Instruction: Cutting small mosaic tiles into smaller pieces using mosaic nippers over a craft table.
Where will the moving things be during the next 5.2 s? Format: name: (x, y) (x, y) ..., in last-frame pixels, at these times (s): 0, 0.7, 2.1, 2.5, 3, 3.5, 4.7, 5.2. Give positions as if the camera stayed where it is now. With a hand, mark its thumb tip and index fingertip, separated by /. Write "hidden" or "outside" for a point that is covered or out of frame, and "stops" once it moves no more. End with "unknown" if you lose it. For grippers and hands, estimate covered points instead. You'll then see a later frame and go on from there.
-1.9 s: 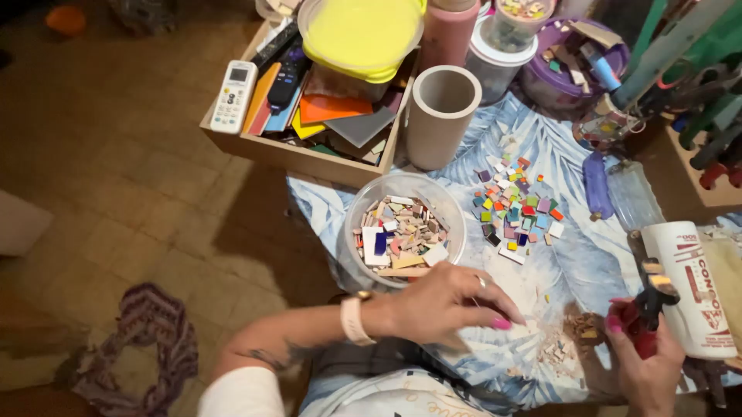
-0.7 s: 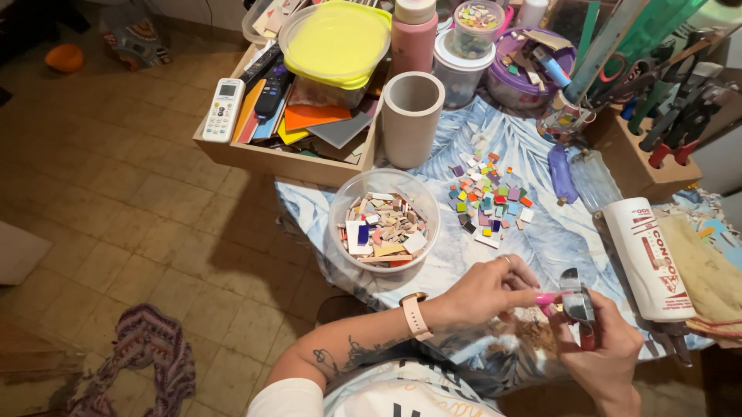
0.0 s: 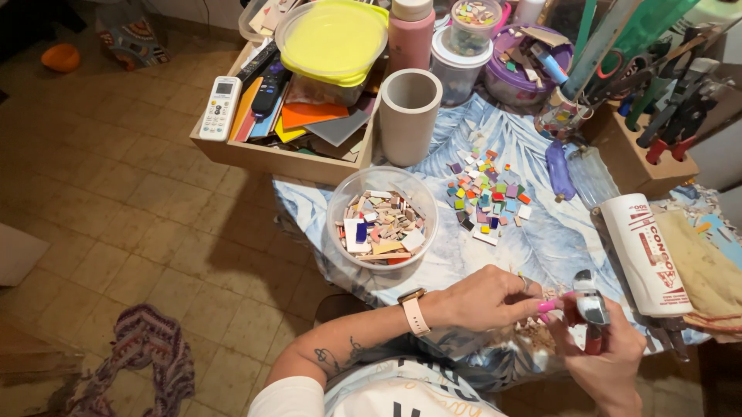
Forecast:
red-handled mosaic nippers: (591, 310) (600, 292) (579, 302) (583, 308) (598, 305) (600, 308) (564, 309) (564, 313)
small red tile piece: (556, 310) (536, 267) (545, 276) (546, 277) (546, 279) (539, 275) hidden hidden
left hand: (545, 306)/(534, 318) (535, 259)/(518, 286) (540, 266)/(517, 288) (545, 269)/(526, 289) (544, 270)/(520, 302) (533, 265)/(516, 302) (537, 269)/(521, 286) (542, 272)/(523, 288)
right hand: (553, 316)/(572, 297) (607, 323)/(602, 287) (605, 332)/(595, 317) (623, 346)/(622, 334) (607, 338)/(606, 305) (596, 337)/(596, 322) (580, 339)/(571, 302) (580, 343)/(570, 301)

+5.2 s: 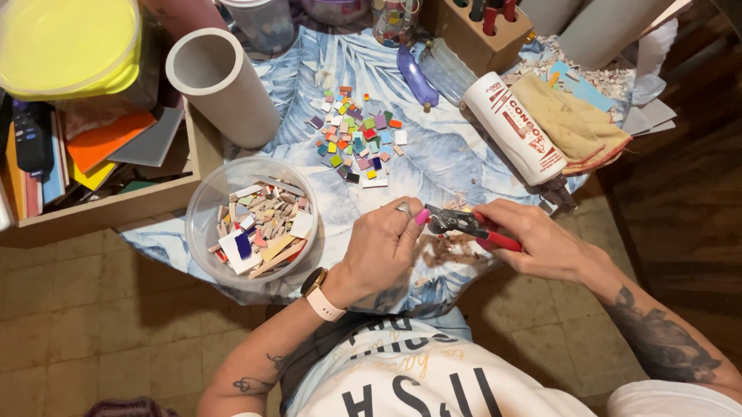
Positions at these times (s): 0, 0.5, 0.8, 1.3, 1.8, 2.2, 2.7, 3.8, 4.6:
red-handled mosaic nippers: (470, 226) (469, 227) (471, 229) (501, 195) (477, 213) (480, 202) (464, 199) (465, 215) (464, 217)
left hand: (424, 212)/(416, 234) (424, 211)/(416, 232) (423, 212)/(416, 236) (439, 221)/(430, 249) (437, 224)/(438, 242) (436, 223)/(423, 249) (403, 199)/(394, 229) (406, 204)/(407, 221) (409, 207)/(405, 226)
right hand: (492, 247)/(470, 213) (495, 251)/(474, 220) (498, 249)/(479, 228) (456, 241)/(463, 213) (439, 244)/(441, 219) (448, 243)/(451, 208) (478, 222)/(468, 189) (492, 239)/(469, 212) (488, 238)/(470, 216)

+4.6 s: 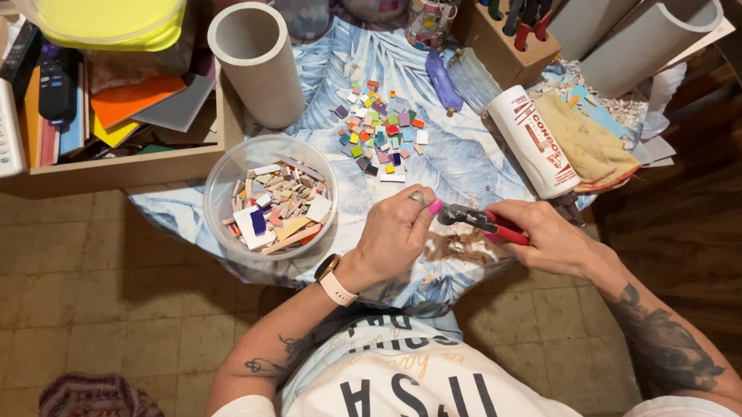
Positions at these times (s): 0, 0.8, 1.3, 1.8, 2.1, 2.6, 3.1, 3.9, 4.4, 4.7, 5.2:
red-handled mosaic nippers: (480, 220) (481, 224) (493, 216) (485, 227) (484, 228) (505, 208) (534, 170) (540, 173) (535, 175) stops
small purple tile piece: hidden hidden hidden hidden hidden hidden hidden hidden hidden (274, 171) (265, 193)
left hand: (436, 201)/(427, 219) (436, 207)/(433, 222) (442, 207)/(441, 223) (439, 211)/(437, 224) (438, 212)/(436, 225) (457, 237)/(444, 248) (389, 135)/(378, 135) (292, 186)/(285, 169) (289, 173)/(285, 178) (254, 194)/(261, 191) (239, 202)/(236, 227)
right hand: (501, 243)/(485, 220) (500, 245)/(489, 230) (510, 242)/(493, 209) (505, 254)/(485, 224) (506, 255)/(487, 229) (507, 237)/(502, 202) (508, 194)/(502, 185) (519, 189)/(514, 180) stops

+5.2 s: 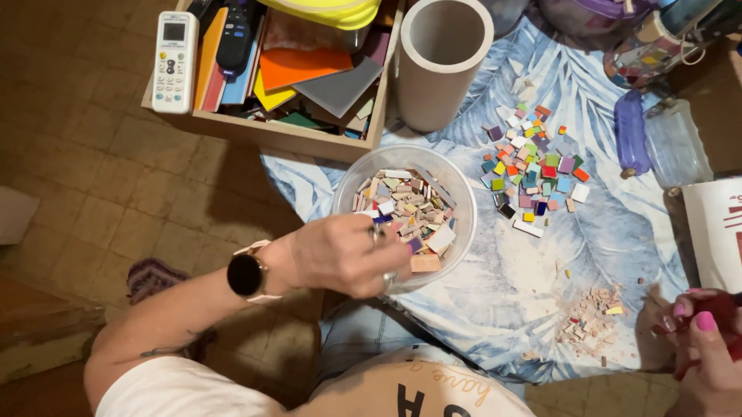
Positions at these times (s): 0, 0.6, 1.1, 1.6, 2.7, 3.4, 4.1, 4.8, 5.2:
red-handled mosaic nippers: (723, 317) (723, 312) (735, 318) (731, 316) (665, 364) (687, 349) (670, 353) (637, 340) (639, 317)
small yellow tile piece: hidden hidden hidden (422, 207) (599, 344) (589, 350) (590, 356) (570, 377) (583, 354)
left hand: (387, 247)/(371, 268) (387, 189)/(377, 203) (421, 201)/(414, 191) (407, 212)/(417, 206) (578, 339)/(582, 343) (589, 345)/(569, 354) (599, 357)/(580, 376) (580, 376)/(580, 383) (601, 335)/(564, 357)
right hand: (701, 315)/(691, 299) (698, 311)/(691, 296) (692, 320)/(689, 297) (690, 320)/(691, 299) (602, 362)/(599, 332) (594, 356)/(624, 338) (597, 370)/(616, 329) (586, 373)/(593, 346) (622, 347)/(626, 307)

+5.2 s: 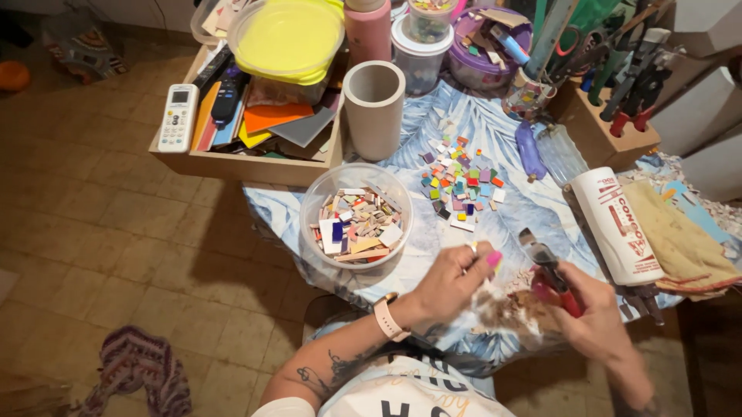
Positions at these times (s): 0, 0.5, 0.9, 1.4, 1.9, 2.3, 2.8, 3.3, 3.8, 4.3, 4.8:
red-handled mosaic nippers: (550, 271) (540, 271) (541, 276) (540, 278) (547, 286) (548, 287) (545, 289) (543, 293) (569, 278) (576, 285) (566, 287)
small yellow tile piece: (502, 292) (501, 247) (506, 254) (505, 257) (512, 262) (512, 264) (512, 267) (509, 270) (518, 287) (515, 292) (512, 290)
left hand: (497, 257)/(481, 286) (497, 237)/(473, 264) (501, 243)/(489, 262) (500, 247)/(490, 266) (506, 251)/(496, 270) (508, 256)/(497, 272) (509, 258)/(497, 275) (506, 262)/(494, 279) (513, 276)/(496, 292) (518, 277)/(499, 296) (508, 280)/(500, 299)
right hand: (542, 298)/(539, 265) (549, 296)/(546, 267) (556, 305)/(543, 268) (559, 307)/(541, 272) (561, 314)/(548, 285) (567, 317)/(551, 281) (557, 320)/(546, 284) (556, 323)/(542, 288) (532, 308)/(542, 278) (518, 297)/(536, 280) (521, 302)/(535, 279)

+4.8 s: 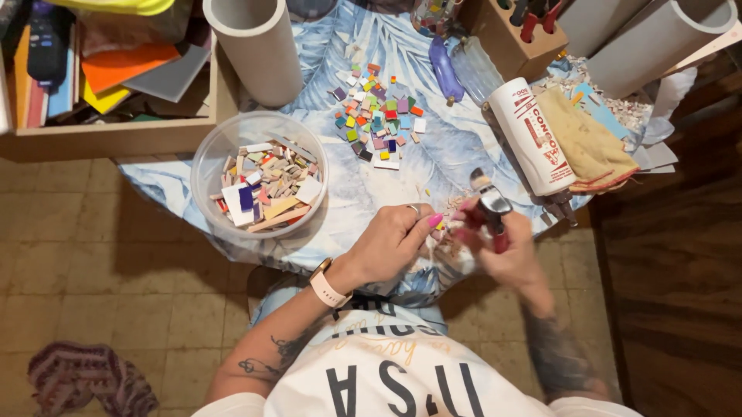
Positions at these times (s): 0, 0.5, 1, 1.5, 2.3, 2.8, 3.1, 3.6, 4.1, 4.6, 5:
red-handled mosaic nippers: (492, 211) (478, 230) (478, 231) (480, 232) (483, 237) (484, 232) (502, 223) (487, 209) (466, 209) stops
left hand: (435, 216)/(431, 237) (432, 206)/(423, 232) (433, 208)/(420, 232) (436, 209)/(419, 233) (443, 214)/(428, 235) (441, 208)/(430, 230) (436, 206)/(434, 229) (440, 223)/(419, 251) (434, 211)/(422, 248) (441, 224)/(446, 231) (434, 228)/(419, 248)
right hand: (451, 235)/(462, 209) (501, 258)/(484, 228) (501, 257)/(483, 229) (498, 258)/(486, 239) (501, 265)/(490, 247) (499, 260)/(487, 237) (452, 237)/(470, 221) (452, 229)/(471, 209) (440, 236)/(457, 201) (444, 241)/(465, 200) (445, 240)/(459, 202)

